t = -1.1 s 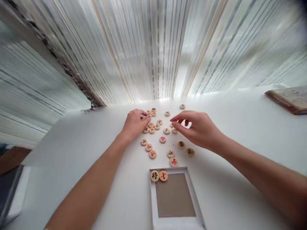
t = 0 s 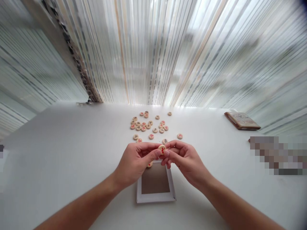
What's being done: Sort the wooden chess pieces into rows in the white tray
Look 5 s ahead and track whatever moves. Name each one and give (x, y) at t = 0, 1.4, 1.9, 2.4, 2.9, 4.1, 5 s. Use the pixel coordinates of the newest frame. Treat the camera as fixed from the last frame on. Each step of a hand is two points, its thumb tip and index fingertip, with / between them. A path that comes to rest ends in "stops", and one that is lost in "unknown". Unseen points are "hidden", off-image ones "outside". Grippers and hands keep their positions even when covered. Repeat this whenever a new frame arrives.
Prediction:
round wooden chess piece with red 士 character: (162, 150) (167, 157) (168, 158) (171, 161) (168, 159) (166, 157) (166, 156)
left hand: (165, 152)/(167, 147) (169, 160)/(174, 152) (170, 163)/(174, 152) (170, 170)/(179, 154) (170, 164)/(173, 152) (162, 160)/(168, 154) (167, 160)/(170, 150)
right hand: (163, 154)/(163, 152) (168, 156)/(165, 160) (166, 170)/(166, 161) (164, 166)/(171, 168) (168, 158)/(163, 163) (168, 161)/(163, 154) (168, 157)/(162, 151)

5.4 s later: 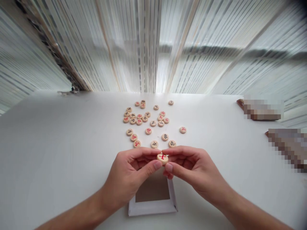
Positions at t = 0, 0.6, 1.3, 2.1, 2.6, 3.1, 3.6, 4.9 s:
round wooden chess piece with red 士 character: (163, 158) (166, 163) (168, 168) (168, 168) (166, 164) (163, 162) (163, 167) (145, 165)
left hand: (164, 162)/(165, 153) (164, 170)/(168, 155) (167, 174)/(174, 161) (164, 175)/(173, 161) (165, 171)/(170, 156) (161, 163)/(167, 178) (160, 160)/(159, 184) (137, 151)/(142, 155)
right hand: (164, 173)/(161, 155) (167, 163)/(166, 173) (165, 168)/(168, 176) (167, 172)/(165, 172) (167, 171)/(166, 166) (167, 166)/(162, 158) (165, 173)/(159, 166) (148, 168)/(145, 165)

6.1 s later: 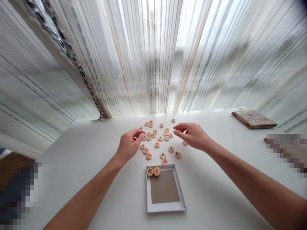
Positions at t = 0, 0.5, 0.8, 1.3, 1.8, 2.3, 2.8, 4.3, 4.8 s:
round wooden chess piece with black 士 character: (162, 125) (162, 125) (167, 140) (168, 161) (172, 166) stops
left hand: (145, 133)/(146, 135) (154, 129)/(157, 129) (169, 138)/(169, 144) (172, 161)/(169, 158) (175, 169)/(176, 166) (173, 166)/(175, 158) (175, 168)/(174, 157) (175, 167)/(175, 163) (174, 166)/(173, 160)
right hand: (174, 130)/(173, 131) (159, 125)/(160, 123) (166, 143)/(164, 140) (171, 165)/(168, 158) (171, 173)/(173, 167) (174, 164)/(171, 159) (172, 174)/(172, 162) (173, 167)/(170, 162) (172, 173)/(169, 157)

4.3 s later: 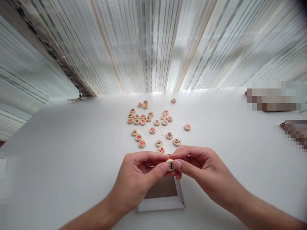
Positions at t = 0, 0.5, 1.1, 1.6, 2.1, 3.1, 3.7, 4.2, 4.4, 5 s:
round wooden chess piece with black 士 character: (170, 165) (170, 161) (169, 164) (170, 166) (173, 163) (171, 162) (171, 161) (170, 159) (170, 162) (170, 163)
left hand: (174, 166)/(175, 160) (173, 164)/(172, 154) (175, 171)/(172, 161) (175, 165)/(174, 162) (176, 168)/(174, 155) (173, 164)/(172, 155) (171, 164)/(169, 154) (175, 168)/(177, 153) (176, 171)/(172, 161) (176, 171)/(174, 155)
right hand: (171, 167)/(168, 159) (169, 173)/(166, 150) (169, 177)/(168, 159) (170, 171)/(169, 163) (168, 181)/(168, 159) (169, 178)/(168, 156) (172, 166)/(170, 153) (171, 162)/(163, 158) (171, 158)/(170, 174) (171, 164)/(171, 167)

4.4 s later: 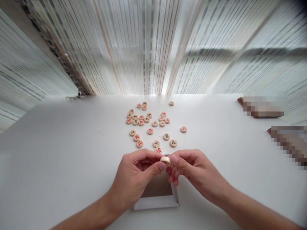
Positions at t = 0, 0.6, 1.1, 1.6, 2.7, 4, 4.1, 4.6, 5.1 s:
round wooden chess piece with black 士 character: (166, 160) (166, 162) (169, 164) (169, 167) (167, 161) (168, 163) (168, 163) (168, 163) (162, 164)
left hand: (172, 170)/(168, 160) (172, 170)/(171, 154) (176, 175)/(176, 155) (176, 175)/(179, 156) (166, 162)/(170, 152) (170, 165)/(163, 154) (171, 168)/(162, 155) (154, 148)/(154, 149) (147, 149)/(151, 148)
right hand: (168, 156)/(166, 172) (167, 162)/(167, 166) (165, 177)/(167, 169) (166, 173)/(170, 171) (169, 168)/(167, 165) (169, 168)/(164, 157) (169, 168)/(165, 158) (168, 167)/(168, 161) (166, 168)/(162, 164)

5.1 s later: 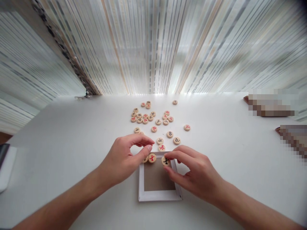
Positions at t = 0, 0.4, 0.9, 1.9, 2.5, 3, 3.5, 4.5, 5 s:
round wooden chess piece with black 士 character: (166, 160) (162, 160) (160, 160) (159, 158) stops
right hand: (170, 165)/(165, 161) (165, 162)/(161, 160) (163, 162)/(160, 162) (163, 162)/(159, 161) (162, 162)/(158, 162) (160, 164)/(158, 166) (160, 164)/(156, 163) (163, 160)/(160, 164) (172, 151)/(169, 156)

